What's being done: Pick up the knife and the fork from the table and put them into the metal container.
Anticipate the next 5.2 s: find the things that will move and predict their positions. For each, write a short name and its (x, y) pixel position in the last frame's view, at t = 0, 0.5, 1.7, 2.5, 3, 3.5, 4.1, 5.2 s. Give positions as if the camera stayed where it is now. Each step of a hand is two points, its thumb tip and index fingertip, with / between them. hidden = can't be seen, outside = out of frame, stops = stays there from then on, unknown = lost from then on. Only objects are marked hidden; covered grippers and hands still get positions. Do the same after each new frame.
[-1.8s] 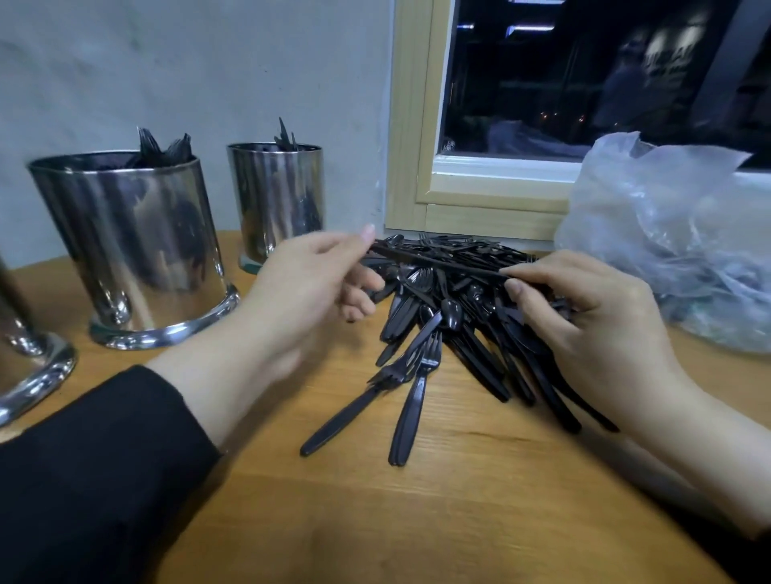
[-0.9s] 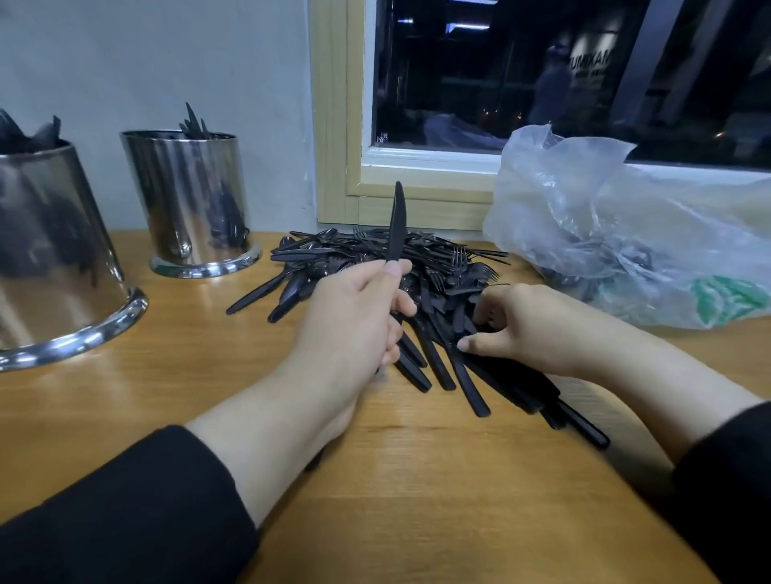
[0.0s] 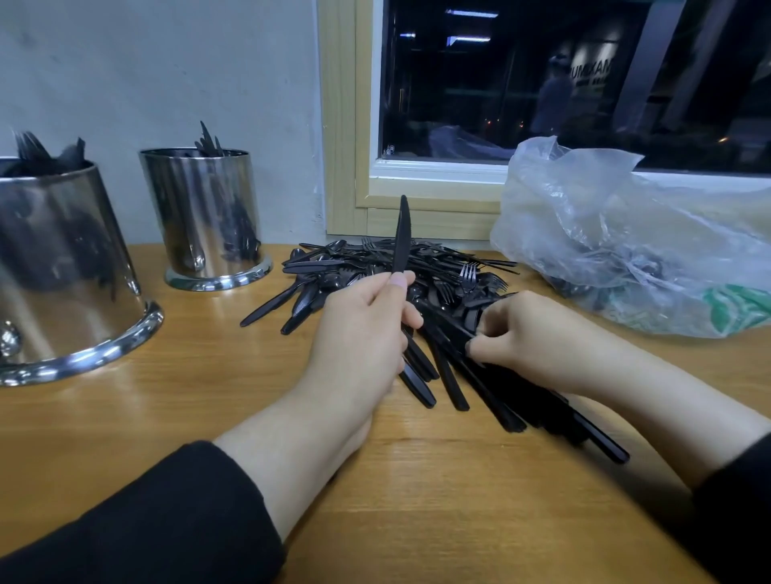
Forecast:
bunch of black plastic knives: (400, 263) (404, 265) (437, 305) (377, 276) (361, 272) (368, 276) (368, 288) (414, 299)
left hand: (397, 276)/(425, 269) (402, 279)/(433, 290) (464, 312)/(463, 352) (411, 279)/(429, 308) (390, 259)/(404, 301) (397, 275)/(414, 294) (408, 274)/(418, 310) (445, 301)/(448, 324)
right hand: (466, 345)/(492, 358) (452, 290)/(482, 324) (451, 367)/(508, 365) (462, 334)/(502, 345) (448, 331)/(477, 345) (436, 370)/(447, 367) (464, 315)/(464, 307) (482, 376)/(515, 370)

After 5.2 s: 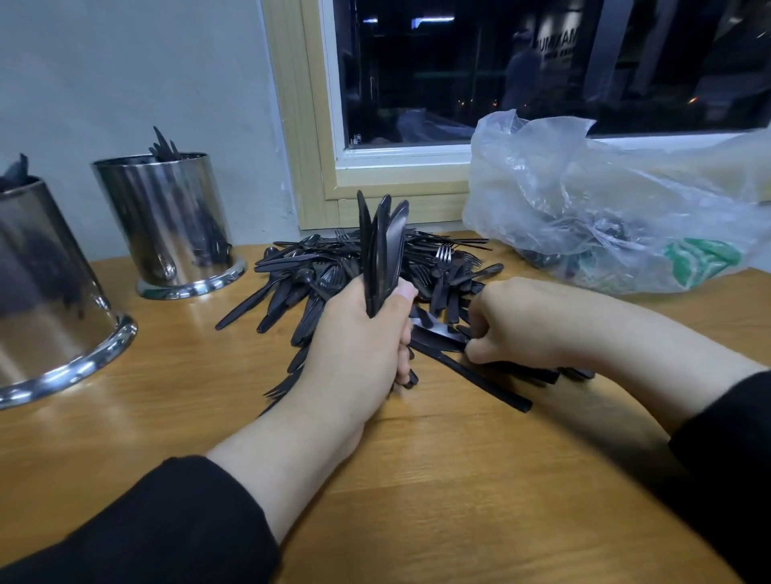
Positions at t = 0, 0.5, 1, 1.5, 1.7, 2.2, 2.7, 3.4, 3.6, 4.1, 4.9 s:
bunch of black plastic knives: (378, 283) (339, 274) (341, 275) (343, 261) (396, 294) (402, 273) (403, 278) (374, 282) (394, 294) (386, 293) (371, 290)
left hand: (409, 282)/(414, 304) (375, 261)/(386, 298) (384, 258)/(396, 295) (377, 238)/(395, 298) (442, 291)/(441, 324) (440, 259)/(440, 283) (447, 253)/(455, 290) (404, 270)/(409, 281) (430, 292)/(427, 287) (417, 295)/(427, 299) (400, 285)/(412, 289)
right hand: (456, 352)/(488, 343) (458, 332)/(491, 330) (441, 304)/(469, 308) (485, 301)/(514, 311) (522, 347)/(540, 339) (507, 346)/(534, 343) (509, 281)/(525, 300) (448, 386)/(480, 362) (456, 360)/(466, 350) (476, 368)/(486, 354) (485, 345)/(492, 342)

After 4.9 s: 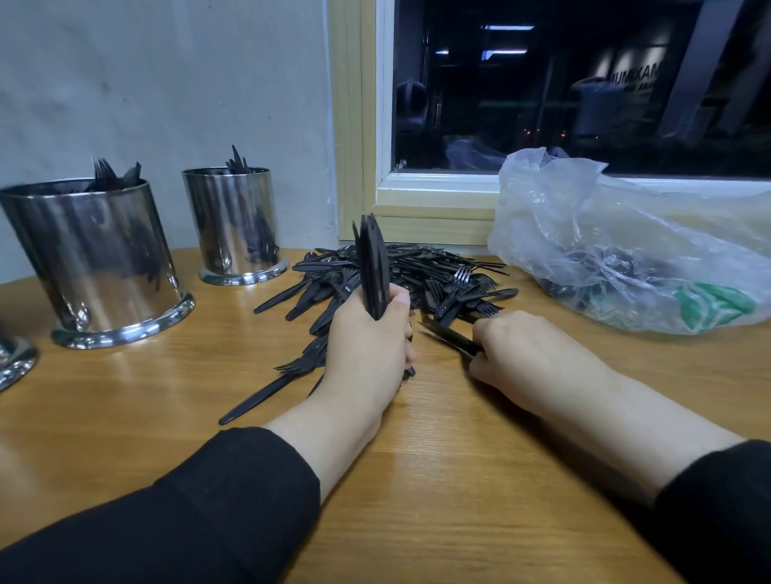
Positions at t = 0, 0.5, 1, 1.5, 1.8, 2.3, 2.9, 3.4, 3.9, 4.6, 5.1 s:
bunch of black plastic knives: (376, 291) (363, 288) (406, 288) (461, 305) (433, 277) (256, 234) (265, 248) (335, 277) (266, 246) (280, 261) (299, 274)
black plastic fork: hidden hidden hidden hidden hidden (333, 321) (371, 252) (375, 260) (307, 254) (320, 278) (334, 293)
black plastic fork: (267, 390) (267, 390) (267, 390) (267, 390) (267, 390) (267, 390) (267, 390) (267, 390) (272, 381) (302, 293) (317, 294)
left hand: (401, 290)/(411, 295) (413, 270)/(409, 294) (441, 283)/(436, 317) (485, 335)/(476, 341) (461, 296)/(448, 319) (288, 236)/(278, 256) (294, 251)/(307, 280) (347, 295)/(351, 292) (285, 264)/(292, 277) (295, 285)/(299, 300) (319, 304)/(318, 312)
right hand: (475, 354)/(483, 354) (454, 301)/(444, 307) (484, 256)/(462, 243) (463, 237)/(449, 242) (454, 199)/(428, 174) (367, 342)/(321, 324) (366, 261)/(374, 284) (363, 266)/(363, 287) (315, 345)/(340, 328) (376, 261)/(383, 276) (385, 253)/(399, 253)

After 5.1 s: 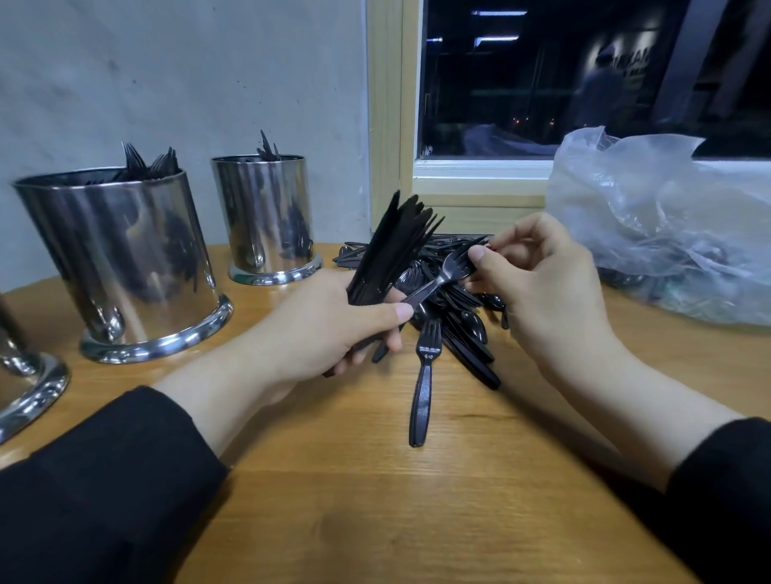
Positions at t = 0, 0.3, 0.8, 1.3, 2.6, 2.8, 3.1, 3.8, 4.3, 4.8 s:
bunch of black plastic knives: (378, 271) (327, 245) (329, 243) (364, 264) (329, 226) (186, 148) outside (126, 148) (297, 159) (281, 79)
black plastic fork: (422, 293) (369, 254) (373, 247) (399, 279) (395, 247) (308, 126) (111, 54) (106, 171) stops
black plastic fork: (422, 295) (369, 254) (373, 247) (398, 278) (381, 240) (279, 110) (103, 50) hidden hidden hidden
black plastic fork: (424, 383) (424, 383) (420, 386) (418, 305) (362, 233) (248, 93) (47, 22) hidden hidden hidden
left hand: (405, 305)/(400, 315) (358, 265)/(361, 276) (358, 262)/(360, 277) (383, 293)/(383, 304) (375, 262)/(381, 274) (234, 154)/(249, 199) (59, 123)/(88, 153) (216, 189)/(211, 212) (333, 184)/(314, 173) (271, 177)/(242, 133)
right hand: (477, 245)/(495, 243) (440, 305)/(443, 288) (426, 331)/(418, 305) (476, 247)/(472, 227) (432, 180)/(430, 186) (360, 44)/(357, 58) outside (85, 28)/(148, 119) (286, 119)/(301, 131) (276, 39)/(284, 40)

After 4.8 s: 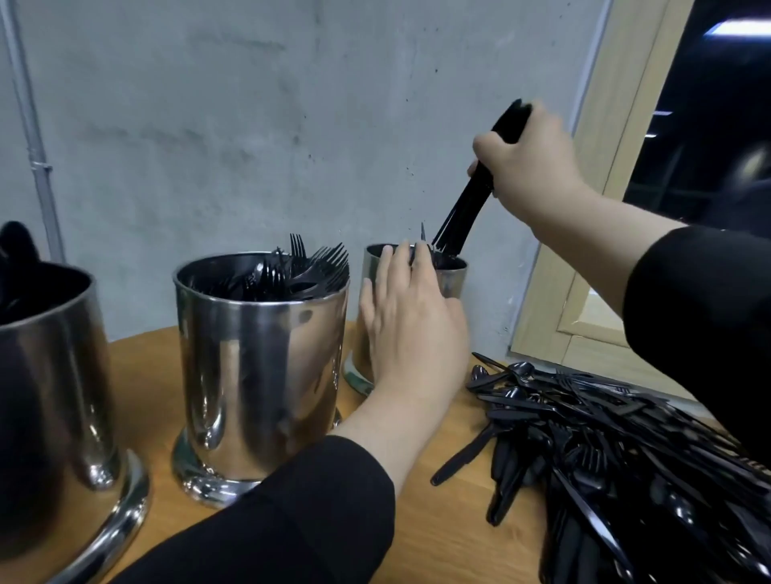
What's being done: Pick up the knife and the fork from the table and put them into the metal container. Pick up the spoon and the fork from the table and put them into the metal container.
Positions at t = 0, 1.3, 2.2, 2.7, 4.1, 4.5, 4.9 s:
bunch of black plastic knives: (478, 187) (445, 265) stops
bunch of black plastic spoons: hidden hidden (614, 532) (643, 448) (628, 443) (655, 467) (662, 472)
left hand: (435, 293)/(414, 237) (689, 568)/(644, 480) (603, 546)/(604, 561) (613, 455)/(622, 485) (606, 456)/(602, 474) (632, 477)/(630, 493) (636, 480)/(639, 498)
right hand: (485, 144)/(490, 144) outside/(708, 574) outside/(696, 562) outside outside outside/(639, 537) outside

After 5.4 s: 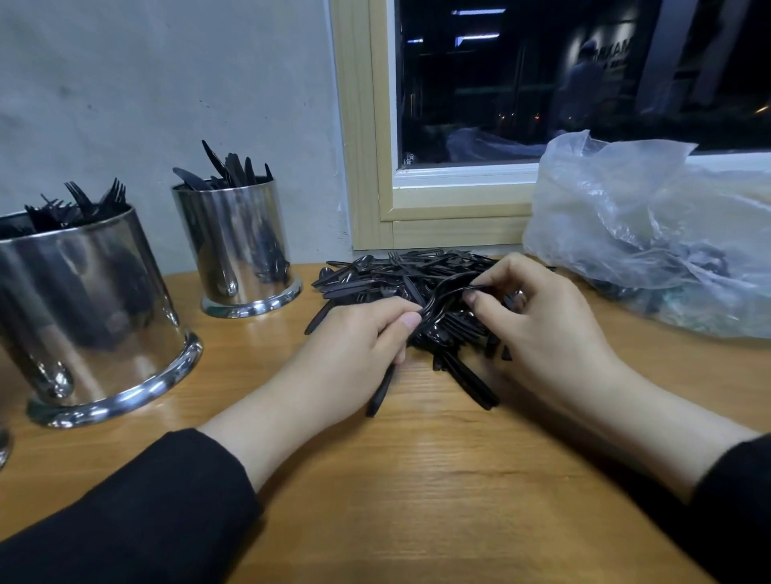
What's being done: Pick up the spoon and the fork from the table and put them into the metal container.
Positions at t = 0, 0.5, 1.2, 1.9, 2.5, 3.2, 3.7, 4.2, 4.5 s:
bunch of black plastic spoons: (428, 309) (357, 267) (372, 289) (333, 265) (350, 268) (334, 268) (334, 272) (341, 273) (342, 272)
small black plastic spoon: (383, 388) (383, 388) (383, 388) (383, 388) (383, 388) (378, 397) (427, 364) (432, 381) (436, 359)
left hand: (411, 315)/(427, 329) (361, 271)/(368, 299) (405, 284)/(405, 327) (350, 257)/(368, 297) (368, 262)/(383, 291) (374, 272)/(364, 295) (372, 276)/(356, 297) (371, 273)/(372, 303) (371, 274)/(374, 303)
right hand: (465, 299)/(475, 301) (433, 367)/(468, 364) (439, 335)/(473, 348) (423, 347)/(434, 321) (458, 292)/(474, 317) (377, 397)/(367, 388) (437, 374)/(436, 363) (414, 375)/(423, 355) (441, 369)/(432, 366)

